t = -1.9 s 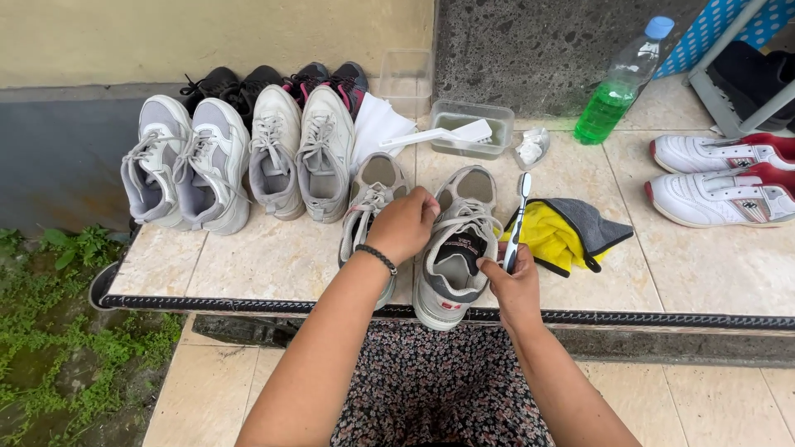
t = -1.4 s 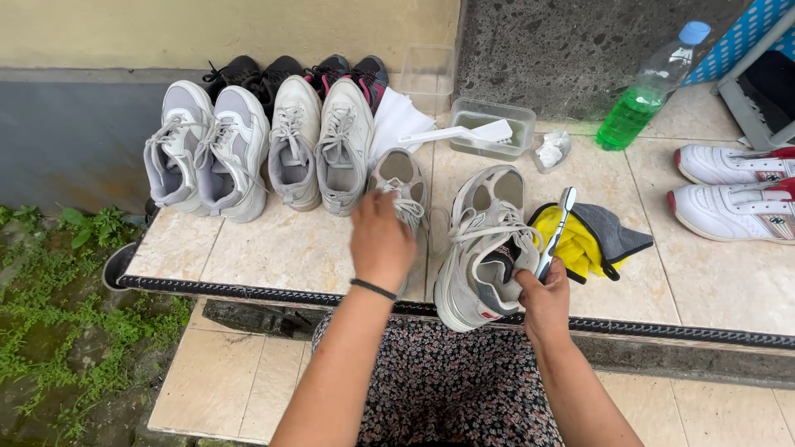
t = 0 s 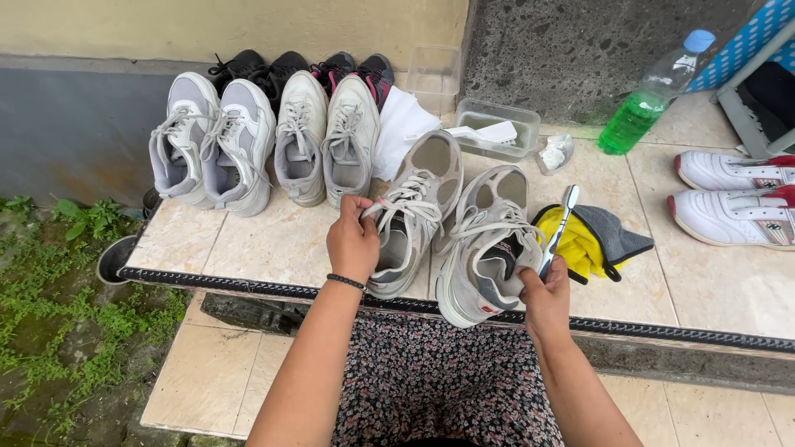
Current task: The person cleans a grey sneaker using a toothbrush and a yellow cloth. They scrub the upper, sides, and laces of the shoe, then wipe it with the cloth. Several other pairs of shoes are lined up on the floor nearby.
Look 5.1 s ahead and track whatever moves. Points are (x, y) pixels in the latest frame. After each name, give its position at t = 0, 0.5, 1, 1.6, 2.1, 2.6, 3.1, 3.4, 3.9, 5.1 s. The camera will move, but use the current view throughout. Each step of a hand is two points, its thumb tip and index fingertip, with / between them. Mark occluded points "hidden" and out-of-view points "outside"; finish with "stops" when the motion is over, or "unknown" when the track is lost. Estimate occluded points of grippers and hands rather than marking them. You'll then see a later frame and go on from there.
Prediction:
grey sneaker: (489, 245) (507, 248) (494, 242) (485, 262) (485, 263) (477, 264) (482, 254) (481, 251) (483, 253) (500, 251)
white and dark blue toothbrush: (558, 232) (575, 229) (561, 232) (518, 274) (505, 271) (508, 235) (507, 219) (506, 218) (516, 217) (584, 195)
left hand: (366, 219)/(367, 209) (422, 218)/(419, 213) (478, 284)/(460, 256) (471, 311)/(448, 262) (469, 312)/(446, 265) (458, 313)/(440, 273) (467, 308)/(453, 258) (503, 294)/(479, 236) (496, 306)/(486, 241) (492, 307)/(502, 258)
right hand: (519, 268)/(533, 257) (550, 265)/(555, 257) (554, 259)/(549, 255) (546, 290)/(532, 275) (535, 281)/(520, 267) (532, 251)/(522, 237) (526, 239)/(519, 224) (525, 237)/(519, 225) (535, 239)/(527, 227) (601, 215)/(595, 210)

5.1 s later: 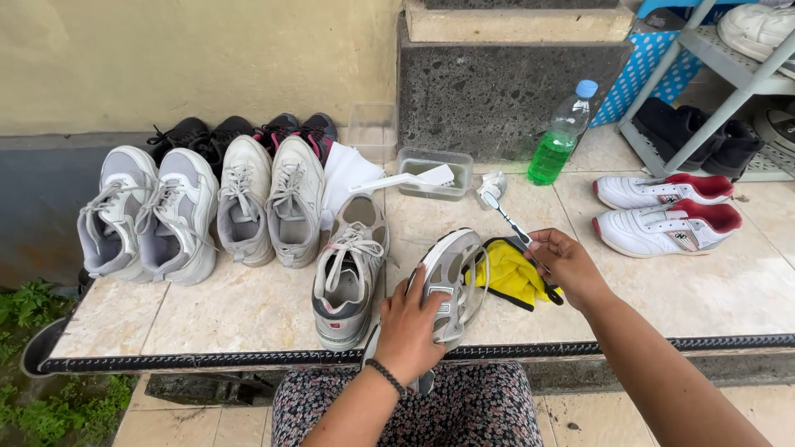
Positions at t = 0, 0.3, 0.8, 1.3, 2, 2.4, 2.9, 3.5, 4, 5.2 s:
white and dark blue toothbrush: (515, 228) (519, 202) (506, 192) (511, 199) (529, 200) (511, 211) (488, 240) (476, 246) (480, 235) (458, 255)
left hand: (445, 349)/(447, 298) (448, 346)/(441, 281) stops
right hand: (533, 245)/(528, 242) (529, 222)/(530, 213) (521, 202)/(513, 196) (525, 206)/(514, 201) (536, 204)/(532, 199) (525, 224)/(518, 217) (497, 238)/(500, 235) (483, 238)/(489, 237) (483, 229)/(487, 225) (462, 252)/(464, 246)

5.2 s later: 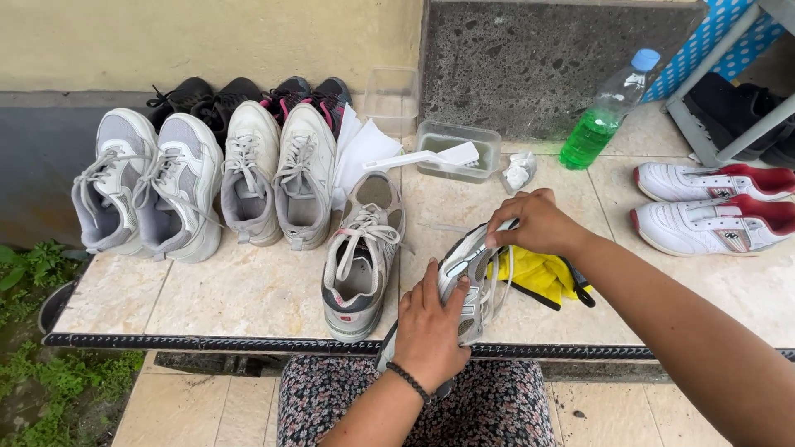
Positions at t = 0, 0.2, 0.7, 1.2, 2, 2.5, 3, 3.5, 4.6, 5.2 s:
grey sneaker: (462, 291) (464, 289) (466, 288) (464, 290) (466, 287) (463, 295) (465, 310) (465, 316) (461, 301) (466, 299)
white and dark blue toothbrush: (481, 248) (492, 233) (512, 219) (480, 252) (582, 244) (710, 195) (468, 236) (465, 241) (482, 208) (495, 211)
yellow and grey cloth: (539, 272) (539, 272) (539, 272) (539, 272) (549, 267) (582, 270) (541, 267) (536, 271) (548, 264) (557, 265)
left hand: (463, 350)/(464, 281) (462, 350)/(464, 281) (465, 352)/(464, 282) (466, 352)/(464, 282) (466, 354)/(462, 283) (464, 355)/(465, 290) (463, 355)/(462, 295) stops
right hand: (485, 246)/(488, 238) (497, 230)/(500, 225) (515, 218)/(521, 212) (483, 250)/(487, 242) (559, 290)/(581, 264) (634, 218)/(633, 211) (459, 259)/(466, 246) (451, 279)/(465, 258) (473, 225)/(480, 226) (493, 223)/(502, 223)

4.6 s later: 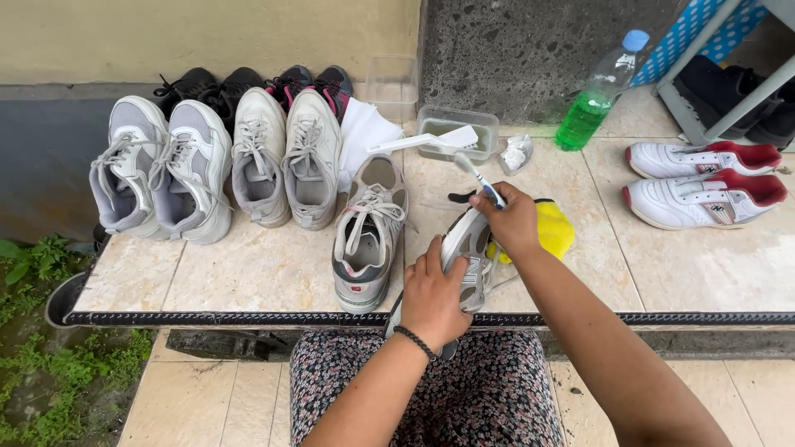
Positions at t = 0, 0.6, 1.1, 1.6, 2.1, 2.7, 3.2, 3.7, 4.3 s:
white and dark blue toothbrush: (482, 181) (494, 185) (483, 196) (546, 178) (520, 215) (511, 208) (491, 206) (504, 195) (501, 199)
yellow and grey cloth: (544, 231) (554, 232) (552, 228) (555, 242) stops
right hand: (473, 198)/(480, 199) (492, 196)/(501, 196) (481, 203)/(488, 200) (564, 191)/(553, 196) (538, 216)/(531, 215) (516, 204)/(515, 204) (491, 205)/(490, 199) (508, 193)/(505, 193) (505, 197)/(505, 198)

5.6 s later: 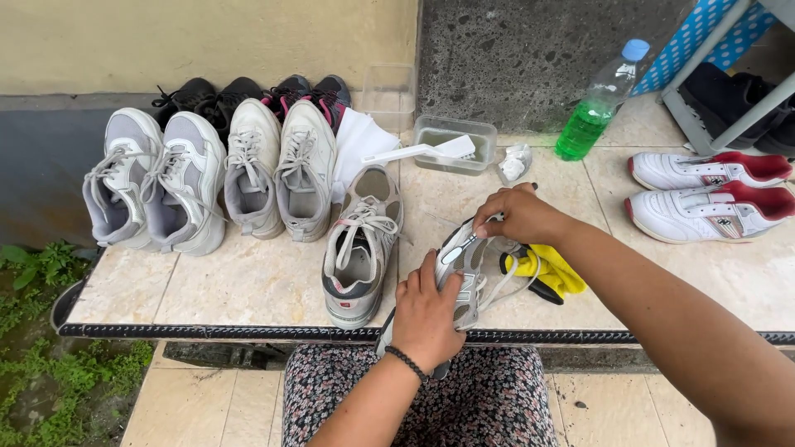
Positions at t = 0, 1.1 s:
white and dark blue toothbrush: (471, 238) (500, 212)
right hand: (474, 235)/(474, 228) (501, 213)/(500, 209)

